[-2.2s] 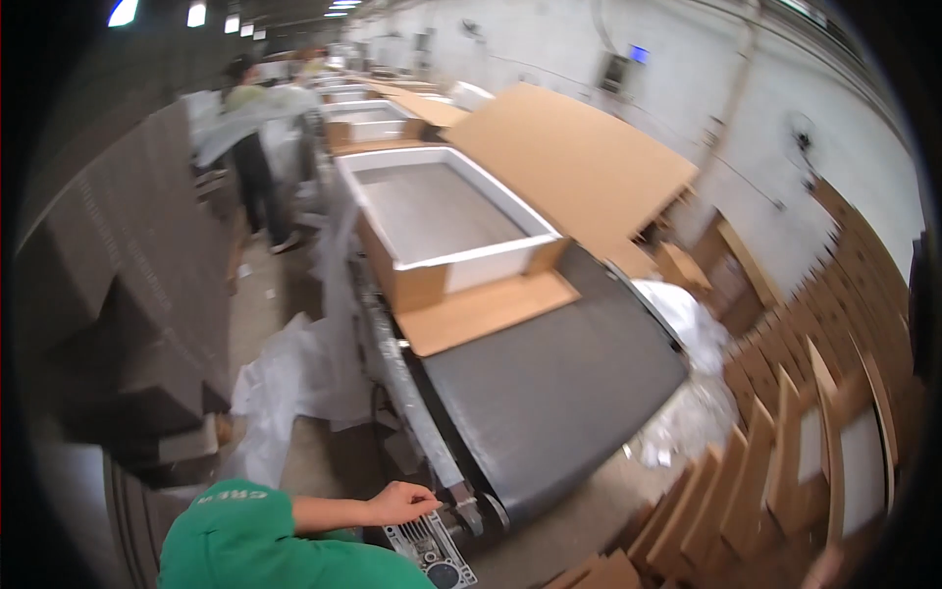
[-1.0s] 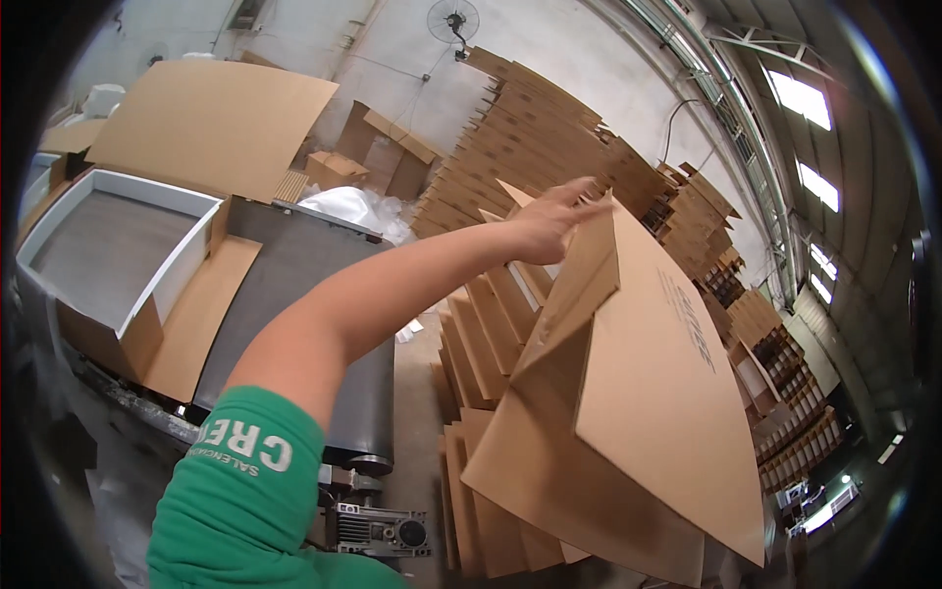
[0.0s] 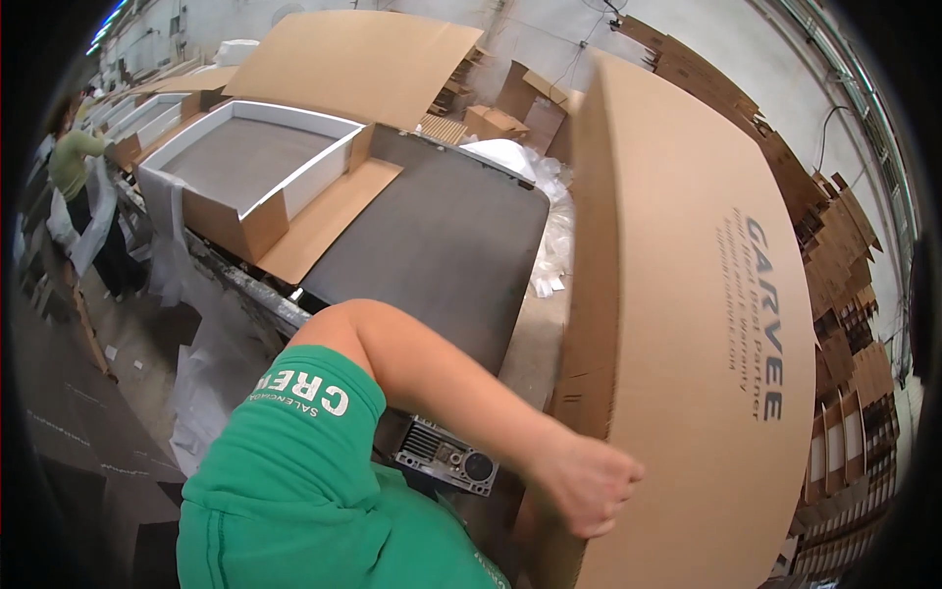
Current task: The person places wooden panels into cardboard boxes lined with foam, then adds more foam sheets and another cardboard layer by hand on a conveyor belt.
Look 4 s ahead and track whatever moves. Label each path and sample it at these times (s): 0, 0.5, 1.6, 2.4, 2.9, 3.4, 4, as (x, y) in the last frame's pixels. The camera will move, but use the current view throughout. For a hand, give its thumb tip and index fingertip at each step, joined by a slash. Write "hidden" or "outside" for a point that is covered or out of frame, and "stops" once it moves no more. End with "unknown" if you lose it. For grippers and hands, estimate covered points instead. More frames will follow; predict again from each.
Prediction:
foam-lined GARVEE cardboard box: (684, 339) (501, 334) (421, 280) (349, 235) (332, 238) (402, 253) (393, 276)
left hand: (589, 510)/(586, 500) (569, 520)/(579, 510) (427, 442)/(420, 426) (292, 269)/(284, 239) (267, 261)/(283, 268) (262, 252)/(281, 249) (319, 352)/(321, 337)
right hand: (714, 576)/(712, 570) (749, 552)/(746, 549) (511, 444)/(513, 429) (399, 368)/(408, 376) (380, 379)/(394, 382) (494, 385)/(476, 362) (548, 385)/(536, 362)

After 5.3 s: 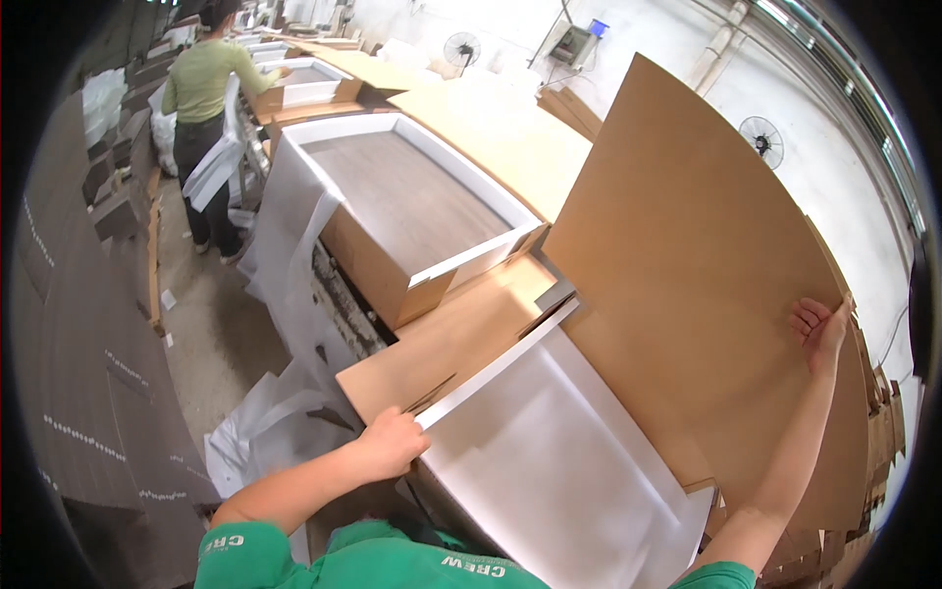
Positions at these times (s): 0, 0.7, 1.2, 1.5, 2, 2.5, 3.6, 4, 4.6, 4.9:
foam-lined GARVEE cardboard box: (589, 442) (541, 411) (609, 440) (621, 468) (595, 431) (541, 409) (549, 424) (549, 424) (581, 458) (549, 447)
long white foam strip: (618, 412) (618, 412) (618, 412) (618, 412) (618, 412) (618, 412) (595, 375) (608, 363) (659, 418) (659, 418)
long white foam strip: hidden (471, 533) (471, 533) (471, 533) (471, 533) (471, 533) (463, 508) (467, 511) (481, 538) (458, 518)
left hand: (403, 460)/(411, 449) (389, 462)/(400, 448) (380, 455)/(387, 446) (359, 471)/(364, 465) (359, 475)/(360, 459) (372, 465)/(373, 450) (471, 514)/(482, 480) (466, 510)/(485, 482) (437, 482)/(427, 457) (345, 389)/(343, 378)
right hand: (843, 292)/(807, 297) (631, 344)/(648, 319) (708, 412)/(724, 405) (701, 418)/(715, 419) (716, 328)/(737, 320) (622, 347)/(643, 335) (620, 411)/(627, 400) (635, 390)/(649, 378) (589, 587)/outside outside

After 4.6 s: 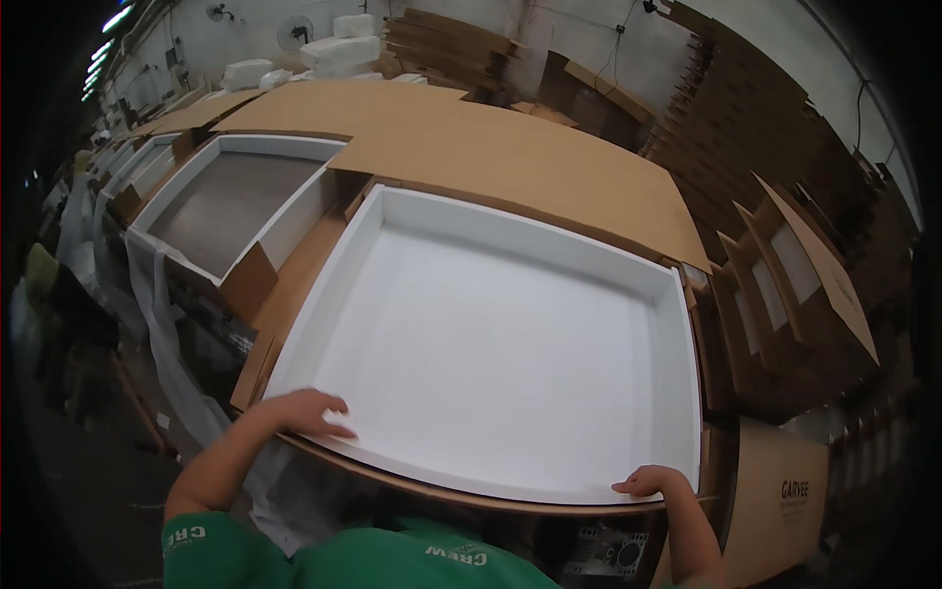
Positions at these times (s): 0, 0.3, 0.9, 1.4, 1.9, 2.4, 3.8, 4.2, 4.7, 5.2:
foam-lined GARVEE cardboard box: (493, 346) (440, 351) (489, 326) (563, 338) (613, 400) (646, 467) stops
left hand: (349, 438)/(342, 416) (244, 391)/(246, 382) (339, 370)/(334, 357) (357, 376)/(364, 370) (393, 364)/(394, 355) (459, 506)/(462, 503) outside outside outside outside
right hand: (616, 481)/(628, 484) (644, 478)/(650, 488) (669, 457)/(680, 459) (670, 455)/(683, 456) (647, 572)/(655, 573) unknown

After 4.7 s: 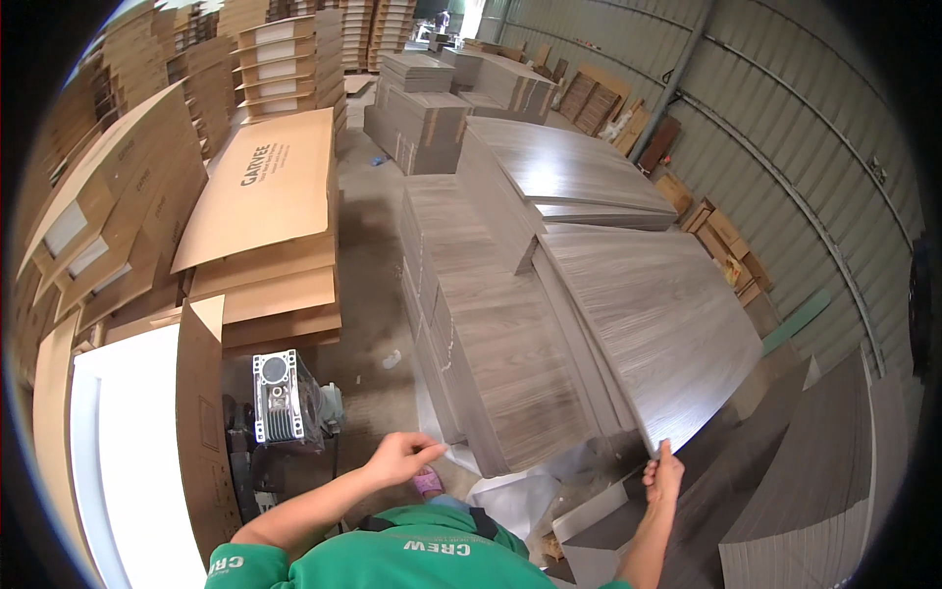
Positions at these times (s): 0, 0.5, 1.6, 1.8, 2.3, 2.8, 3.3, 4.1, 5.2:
gray wood-grain panel: (648, 317) (622, 336) (369, 373) (271, 423) (151, 588) hidden hidden (143, 562) hidden
left hand: (444, 449)/(441, 450) (521, 359)/(516, 362) (212, 361)/(220, 379) (136, 457)/(156, 466) unknown
right hand: (668, 438)/(659, 458) (566, 454)/(554, 459) (705, 385)/(712, 395) (675, 325)/(683, 334) (235, 204)/(258, 211) (96, 307)/(111, 315) (138, 358)/(148, 351) (185, 408)/(189, 401) outside

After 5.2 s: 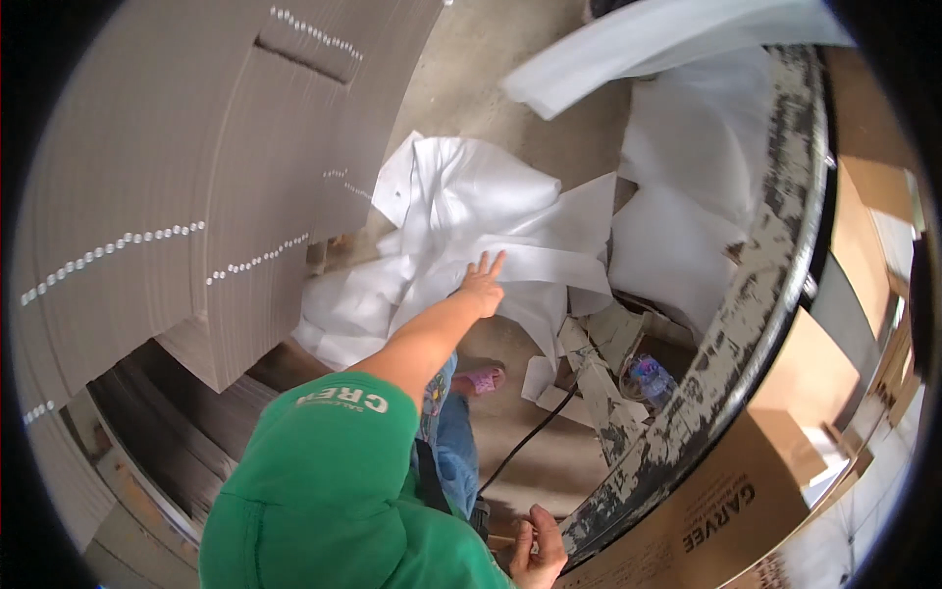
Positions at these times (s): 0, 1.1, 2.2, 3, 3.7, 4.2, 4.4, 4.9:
thin translucent foam sheet: (508, 265) (539, 329) (406, 353) (336, 388) (369, 426) (529, 362) (539, 381) (710, 456)
left hand: (490, 305)/(496, 296) (430, 389)/(407, 359) (307, 522)/(266, 524) (430, 557)/(435, 540) (411, 558)/(410, 546) (322, 418)/(327, 405) (289, 412)/(285, 401) (270, 574)/(263, 569)
right hand: (530, 526)/(539, 511) (624, 424)/(612, 411) (512, 475)/(504, 455) (459, 576)/(479, 562) (475, 583)/(465, 581) (886, 415)/(878, 400) unknown

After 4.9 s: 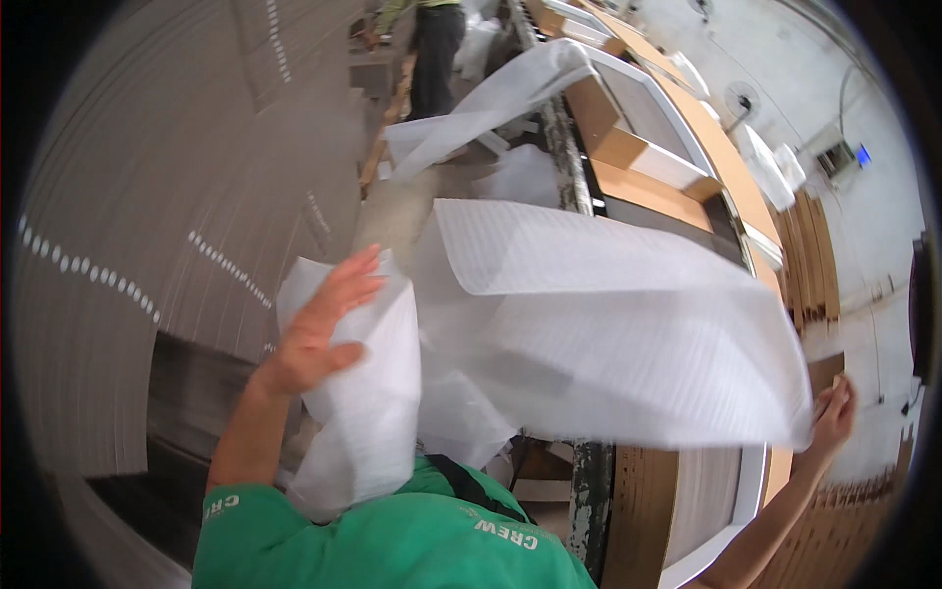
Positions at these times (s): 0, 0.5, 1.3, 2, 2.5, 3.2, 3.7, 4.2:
thin translucent foam sheet: (603, 339) (587, 529) (770, 445) (714, 424) (705, 406) (701, 424) (686, 429) (714, 409)
left hand: (374, 363)/(390, 308) (395, 354)/(403, 348) (780, 305)/(768, 316) (698, 311)/(686, 309) (700, 350)/(712, 352) (703, 362)/(706, 355) (708, 340)/(703, 335) (728, 385)/(731, 380)
right hand: (843, 388)/(843, 377) outside outside (761, 463)/(754, 473) (720, 461)/(723, 462) (641, 536)/(632, 542) (716, 441)/(723, 438) (727, 403)/(736, 404)

